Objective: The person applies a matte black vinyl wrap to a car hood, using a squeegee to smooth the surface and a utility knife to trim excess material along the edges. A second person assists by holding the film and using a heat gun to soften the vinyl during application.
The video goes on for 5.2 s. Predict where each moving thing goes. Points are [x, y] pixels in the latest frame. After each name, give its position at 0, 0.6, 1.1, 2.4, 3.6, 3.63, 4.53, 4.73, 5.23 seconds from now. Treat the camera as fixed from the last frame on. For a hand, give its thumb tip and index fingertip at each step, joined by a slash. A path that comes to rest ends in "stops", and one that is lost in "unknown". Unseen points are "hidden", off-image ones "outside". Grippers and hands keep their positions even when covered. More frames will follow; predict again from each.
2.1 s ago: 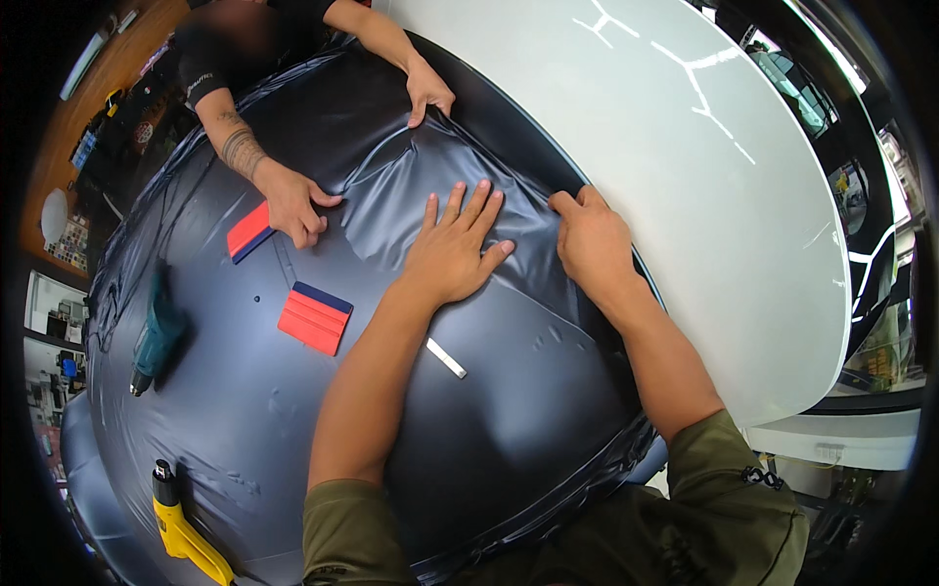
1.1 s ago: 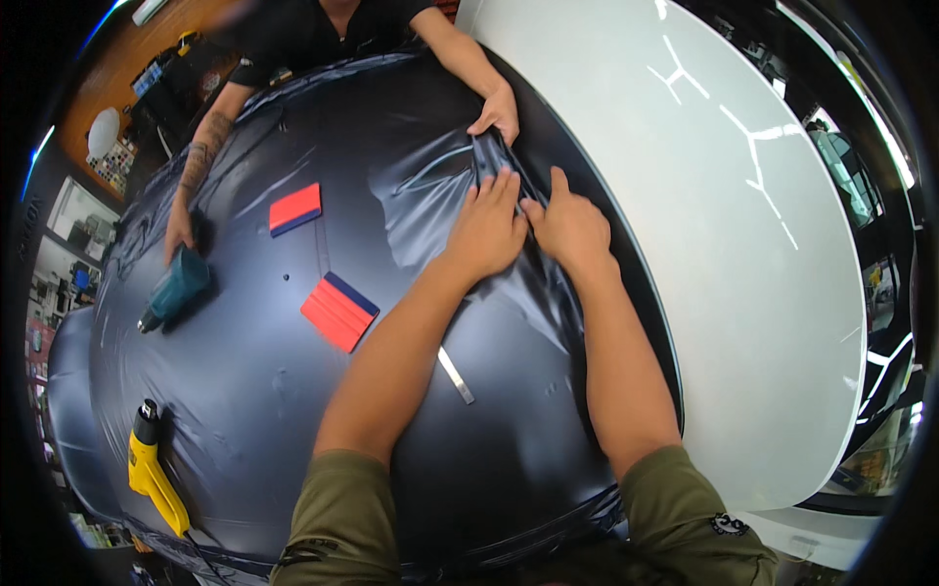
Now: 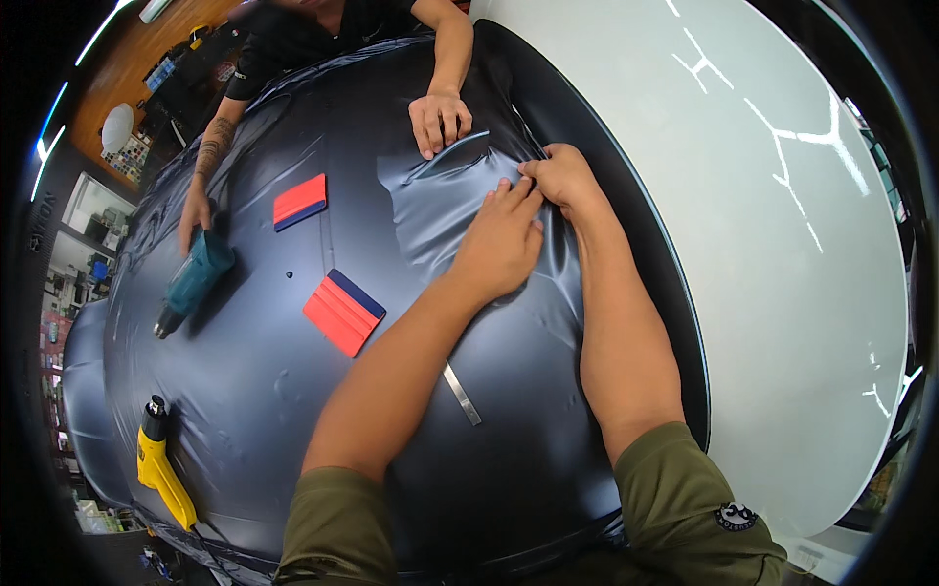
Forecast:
matte black vinyl wrap film: [396, 300] [424, 302] [419, 305] [419, 304] [400, 300] stops
left hand: [535, 221]/[533, 187] [459, 177]/[461, 165] [439, 174]/[440, 164] [433, 180]/[430, 175] [430, 176]/[424, 171] [431, 176]/[425, 172] [445, 166]/[438, 166] [455, 172]/[447, 171] [452, 162]/[446, 162]

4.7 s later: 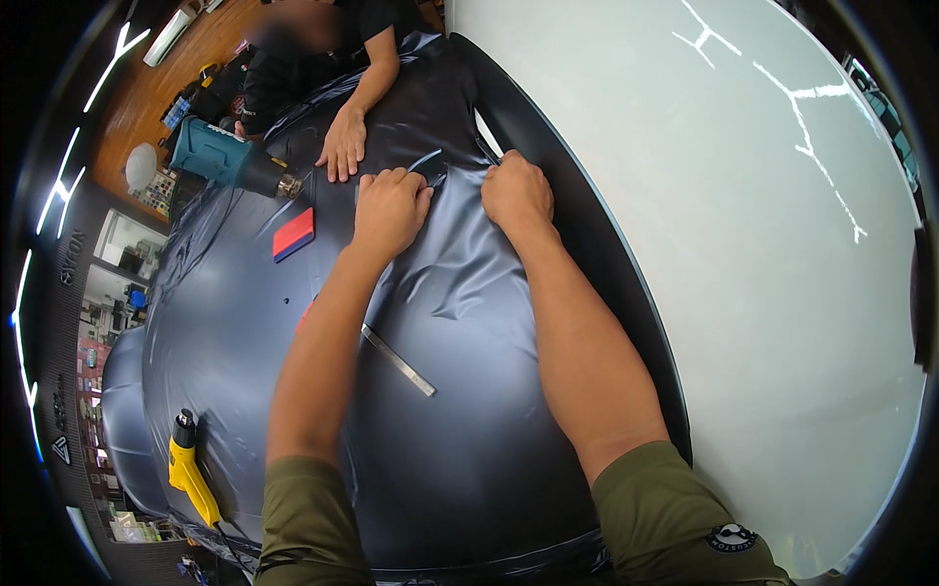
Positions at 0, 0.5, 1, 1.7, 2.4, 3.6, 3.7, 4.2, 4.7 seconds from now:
matte black vinyl wrap film: [389, 315] [388, 315] [373, 294] [393, 294] stops
left hand: [424, 191]/[418, 191] [419, 182]/[415, 183] [487, 225]/[476, 182] [535, 248]/[514, 203] stops
right hand: [495, 172]/[507, 172] [496, 169]/[506, 171] [511, 167]/[517, 163] [535, 173]/[538, 178] [543, 163]/[554, 157] [533, 151]/[552, 153] [533, 151]/[550, 155] [539, 138]/[559, 149] [540, 144]/[560, 149]

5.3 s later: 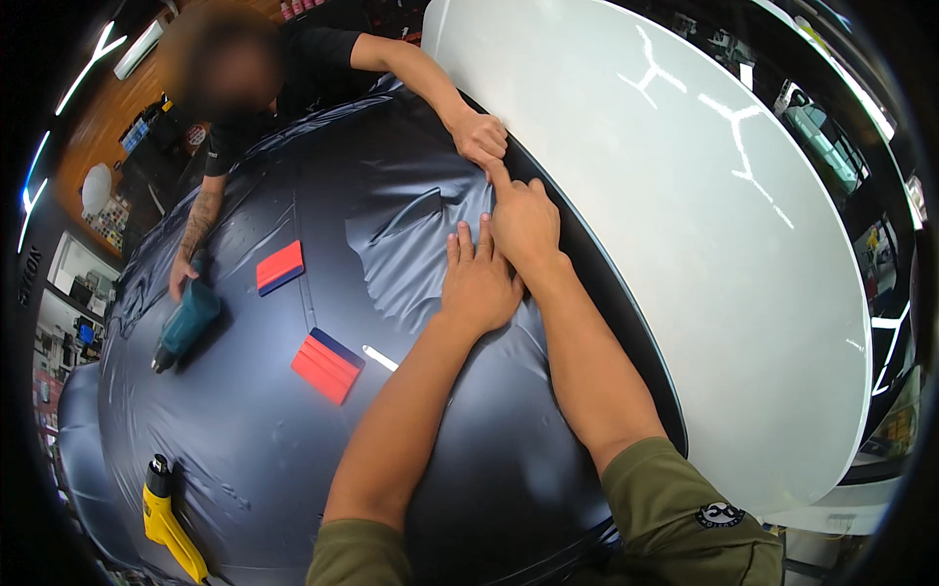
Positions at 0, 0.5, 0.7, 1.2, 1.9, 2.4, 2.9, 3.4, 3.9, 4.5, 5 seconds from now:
matte black vinyl wrap film: [374, 325] [365, 327] [374, 326] [376, 327] [363, 335] [354, 342] [354, 350] [351, 348] [353, 345] [353, 340] [355, 334]
left hand: [524, 270]/[500, 223] [528, 290]/[503, 235] [529, 293]/[506, 235] [538, 292]/[506, 235] [550, 284]/[517, 232] [521, 264]/[508, 225] [536, 270]/[524, 231] [539, 272]/[519, 232] [539, 268]/[517, 228] [547, 266]/[524, 226] [549, 262]/[531, 220]
right hand: [498, 203]/[503, 190] [504, 210]/[505, 196] [507, 199]/[508, 195] [504, 194]/[504, 192] [527, 218]/[523, 204] [577, 262]/[581, 265] [575, 275]/[581, 274] [557, 242]/[571, 255] [550, 212]/[561, 221] [535, 198]/[547, 198] [531, 218]/[518, 196]

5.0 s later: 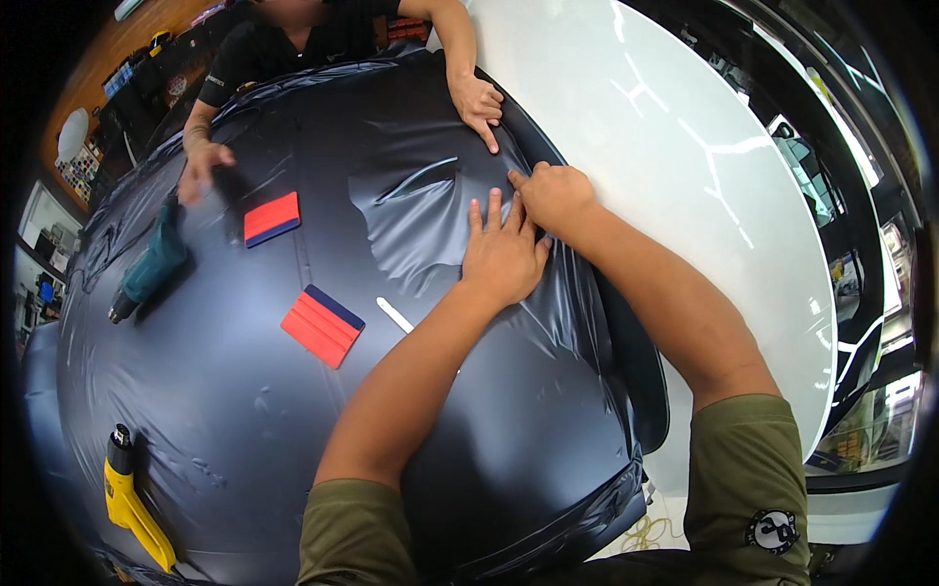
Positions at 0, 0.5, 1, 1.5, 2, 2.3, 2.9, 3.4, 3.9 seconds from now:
matte black vinyl wrap film: [367, 290] [363, 296] [364, 298] [368, 295] [369, 292] [364, 292] [326, 317] stops
slim silver utility knife: [406, 325] [406, 325] [406, 325] [406, 325] [406, 325] [406, 325] [406, 325] [401, 376] [329, 362]
left hand: [546, 241]/[532, 199] [519, 245]/[495, 204] unknown
right hand: [530, 198]/[518, 176] [533, 208]/[527, 183] [531, 217]/[524, 181] [526, 217]/[522, 188] [524, 211]/[525, 192] [521, 214]/[524, 199] [526, 307]/[530, 280] [528, 309]/[535, 279] [510, 330]/[512, 304]

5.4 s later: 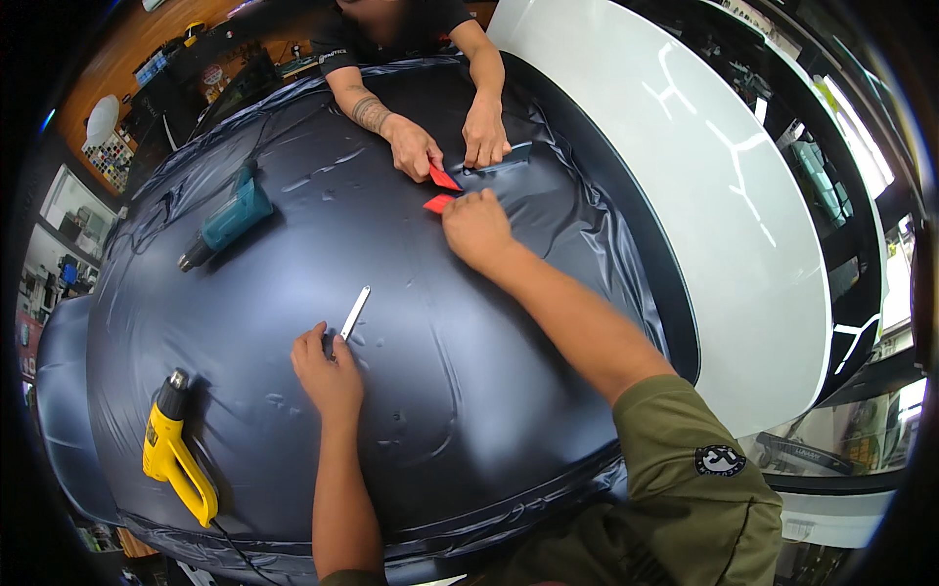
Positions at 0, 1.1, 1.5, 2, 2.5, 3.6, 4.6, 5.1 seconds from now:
red squeegee with blue edge: [440, 205] [562, 141] [556, 156] [569, 178] [543, 140] [573, 153] [410, 327] [410, 327]
left hand: [336, 340]/[323, 325] [333, 343]/[320, 330] [334, 345]/[322, 333] [335, 341]/[323, 330] [339, 343]/[328, 330] [346, 338]/[334, 326] [414, 520]/[401, 513] [381, 503]/[362, 491]
right hand: [456, 221]/[460, 215] [569, 137]/[574, 131] [561, 154]/[561, 155] [576, 172]/[584, 171] [551, 133]/[556, 126] [574, 147]/[581, 140] [573, 473]/[581, 461] [577, 460]/[587, 450]

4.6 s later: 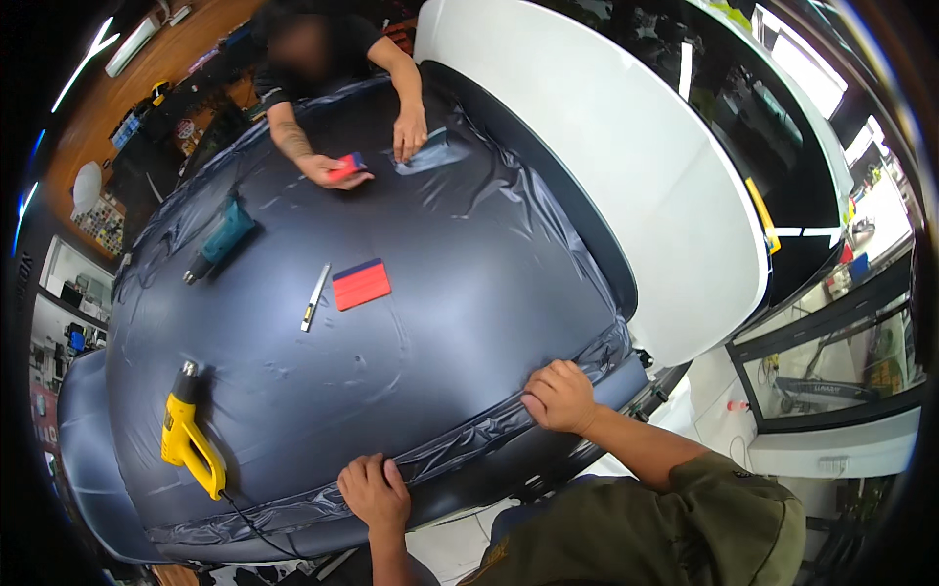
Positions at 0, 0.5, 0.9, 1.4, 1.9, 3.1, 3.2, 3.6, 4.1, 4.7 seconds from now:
left hand: [385, 459]/[374, 455] [358, 449]/[344, 443] [327, 428]/[309, 417] [361, 438]/[350, 439] [371, 444]/[360, 443] [349, 445]/[341, 449] [351, 440]/[341, 441] [430, 439]/[410, 431] [447, 453]/[411, 432] [405, 423]/[384, 412]
right hand: [525, 398]/[530, 385] [523, 383]/[534, 374] [508, 376]/[514, 356] [514, 378]/[521, 363] [517, 372]/[526, 364] [509, 389]/[515, 376] [511, 387]/[516, 374] [534, 366]/[533, 358] [616, 358]/[622, 345] [619, 348]/[623, 332]

